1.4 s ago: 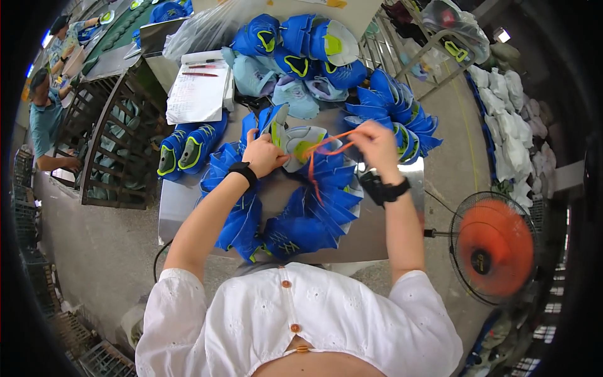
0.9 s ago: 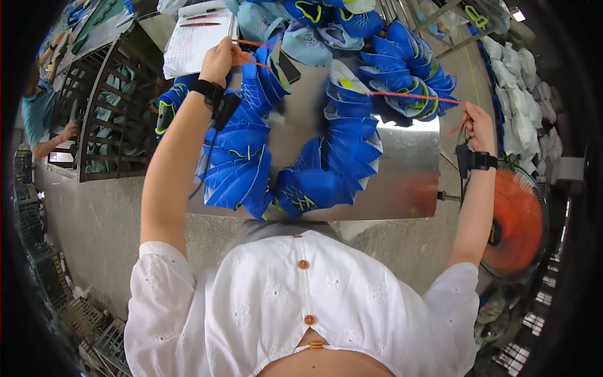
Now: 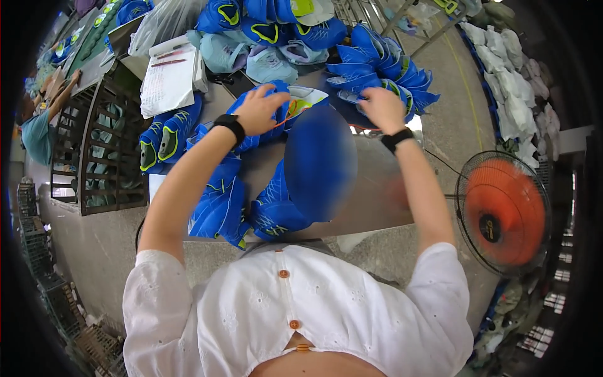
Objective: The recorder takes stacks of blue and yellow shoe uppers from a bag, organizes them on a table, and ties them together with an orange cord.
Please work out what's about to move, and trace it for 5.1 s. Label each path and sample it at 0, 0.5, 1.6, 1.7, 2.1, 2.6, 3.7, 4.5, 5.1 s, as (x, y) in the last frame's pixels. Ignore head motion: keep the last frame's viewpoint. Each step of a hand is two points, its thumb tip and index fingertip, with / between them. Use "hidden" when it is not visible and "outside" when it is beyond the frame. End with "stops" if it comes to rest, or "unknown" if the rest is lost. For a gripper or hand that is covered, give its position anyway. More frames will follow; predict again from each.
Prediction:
orange cord: (288, 117) (295, 111) (237, 128) (211, 127) (180, 138) (201, 113) (184, 120) (184, 120) hidden
stack of blue shoe uppers: (306, 184) (306, 184) (306, 184) (306, 184) (307, 172) (340, 169) (358, 164) (372, 177) (131, 270)
stack of blue shoe uppers: (219, 174) (209, 157) (213, 168) (213, 168) (213, 168) (216, 153) (233, 159) (233, 159) hidden
left hand: (271, 118)/(288, 97) (287, 126)/(297, 96) (204, 72)/(214, 72) (164, 87)/(173, 84) (117, 189)/(118, 184) (258, 237)/(257, 218) (271, 142)/(261, 114) (365, 160)/(356, 152) (111, 277)/(110, 268)
right hand: (363, 102)/(366, 98) (293, 107)/(295, 105) (387, 168)/(390, 126) (375, 200)/(385, 174) (277, 219)/(301, 187) (319, 218)/(333, 190) (353, 216)/(382, 208) (374, 203)/(387, 195) (175, 344)/(224, 332)

